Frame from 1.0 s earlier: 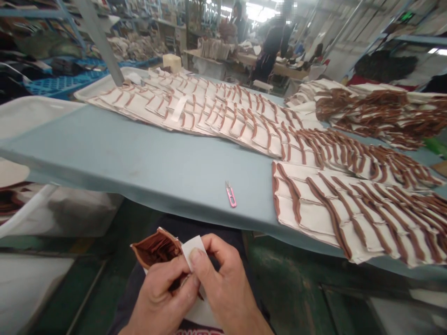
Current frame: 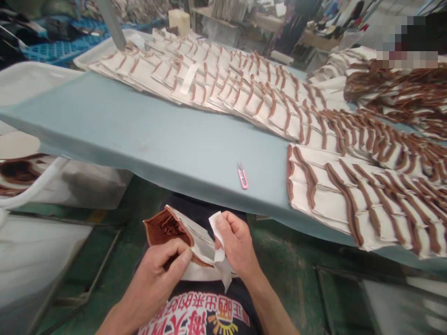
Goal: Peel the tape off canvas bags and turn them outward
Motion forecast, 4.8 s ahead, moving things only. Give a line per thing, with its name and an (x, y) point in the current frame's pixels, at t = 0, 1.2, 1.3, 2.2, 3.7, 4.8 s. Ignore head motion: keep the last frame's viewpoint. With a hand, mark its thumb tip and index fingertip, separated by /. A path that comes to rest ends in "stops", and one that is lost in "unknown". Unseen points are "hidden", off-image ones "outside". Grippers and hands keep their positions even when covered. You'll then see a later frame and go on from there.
cream canvas bag with brown lining: (185, 244) (184, 243) (183, 243) (183, 238) (186, 254) (196, 249)
white tape strip: (221, 247) (214, 245) (213, 245) (213, 246) (210, 282) (198, 285)
left hand: (193, 250)/(184, 275) (203, 229)/(182, 260) (201, 230)/(181, 261) (198, 234)/(191, 261) (189, 244)/(187, 269) (179, 246)/(195, 258)
right hand: (214, 214)/(217, 236) (201, 237)/(209, 246) (201, 238)/(208, 248) (195, 239)/(206, 240) (223, 219)/(221, 220) (195, 252)/(212, 254)

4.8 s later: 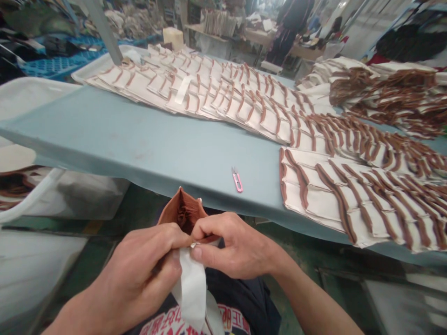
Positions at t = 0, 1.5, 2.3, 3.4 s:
cream canvas bag with brown lining: (190, 251) (183, 260) (178, 267) (188, 273)
white tape strip: (193, 287) (186, 305) (181, 302) (177, 315)
left hand: (174, 249)/(189, 260) (176, 253)/(161, 285) (185, 254)/(177, 282) (175, 268)/(152, 295)
right hand: (190, 254)/(206, 255) (201, 262)/(192, 276) (190, 257)/(187, 266) (179, 255)/(193, 272)

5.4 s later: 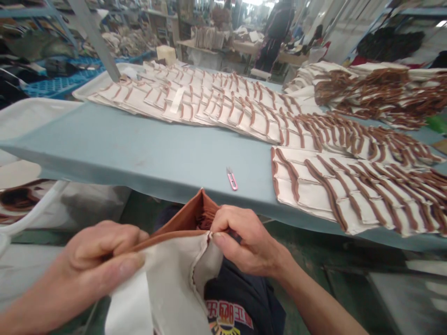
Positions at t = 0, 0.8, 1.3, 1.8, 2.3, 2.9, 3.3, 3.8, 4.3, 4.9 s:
cream canvas bag with brown lining: (178, 274) (205, 263) (207, 260) (202, 253) (190, 256) (182, 262) (185, 265) (181, 270) (181, 272) (182, 265)
left hand: (139, 245)/(104, 273) (204, 224)/(206, 232) (207, 219)/(202, 233) (205, 220)/(204, 234) (193, 224)/(193, 237) (187, 224)/(182, 244) (189, 240)/(176, 253) (189, 246)/(174, 259) (189, 228)/(177, 237) (192, 223)/(166, 230)
right hand: (214, 235)/(221, 249) (212, 224)/(220, 228) (215, 220)/(223, 225) (213, 217)/(214, 222) (198, 221)/(200, 231) (204, 214)/(208, 235) (209, 234)/(210, 242) (207, 235)/(205, 242) (204, 221)/(205, 230) (186, 236)/(198, 227)

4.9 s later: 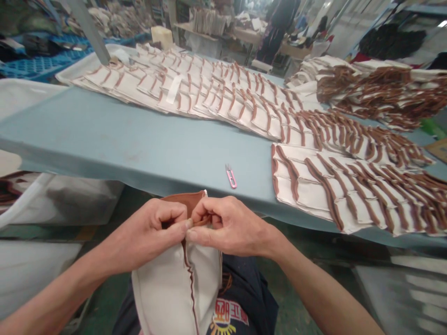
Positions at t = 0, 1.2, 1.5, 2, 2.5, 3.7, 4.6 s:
cream canvas bag with brown lining: (179, 272) (164, 274) (157, 277) (157, 272) (170, 258) (188, 261) (182, 238)
left hand: (191, 225)/(161, 234) (184, 236)/(158, 247) (171, 221)/(145, 239) (167, 209)/(151, 235) (173, 196)/(164, 219) (197, 202)/(184, 223) (190, 198)/(187, 212)
right hand: (183, 240)/(196, 230) (172, 240)/(187, 225) (169, 241)/(177, 211) (161, 229)/(177, 226) (173, 219)/(176, 220) (192, 225)/(192, 221) (175, 237)/(197, 224)

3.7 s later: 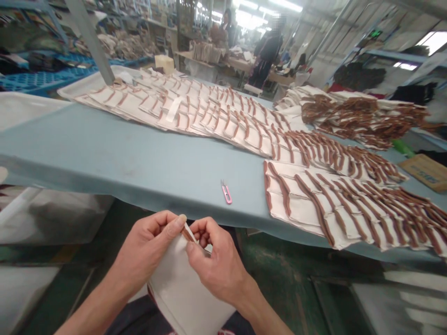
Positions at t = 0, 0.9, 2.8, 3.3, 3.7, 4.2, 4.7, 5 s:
cream canvas bag with brown lining: (184, 284) (177, 258) hidden hidden hidden (195, 281) (196, 288) (187, 278)
white tape strip: (174, 109) (174, 109) hidden (169, 96) (141, 151) (196, 258) (208, 258) (199, 247)
left hand: (195, 221)/(181, 242) (187, 216)/(183, 230) unknown
right hand: (189, 244)/(189, 240) (172, 258)/(193, 243) unknown

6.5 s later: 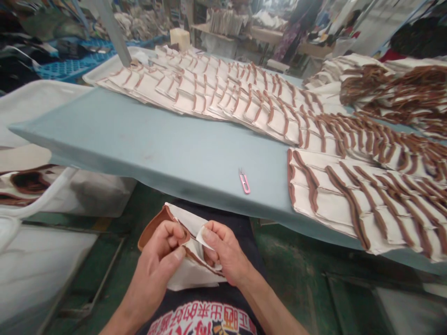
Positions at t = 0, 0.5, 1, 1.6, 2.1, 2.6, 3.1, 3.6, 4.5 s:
cream canvas bag with brown lining: (185, 251) (177, 258) (195, 253) (190, 259) (190, 259) (189, 256) (188, 258) (182, 257) (168, 262)
white tape strip: (205, 241) (196, 255) (219, 254) (213, 249) (211, 248) (209, 245) (202, 247) (196, 251) (191, 256)
left hand: (185, 239)/(179, 244) (189, 257)/(179, 277) (200, 236)/(178, 263) (198, 237)/(177, 265) (196, 239)/(174, 265) (194, 242)/(191, 261) (190, 251)/(192, 263) (182, 251)/(194, 254) (163, 237)/(167, 248)
right hand: (202, 229)/(206, 242) (197, 241)/(199, 254) (208, 249)/(213, 261) (201, 246)/(204, 258) (196, 245)/(201, 247) (191, 244)/(201, 246) (189, 246)/(201, 249) (187, 244)/(195, 250) (213, 247)/(214, 241)

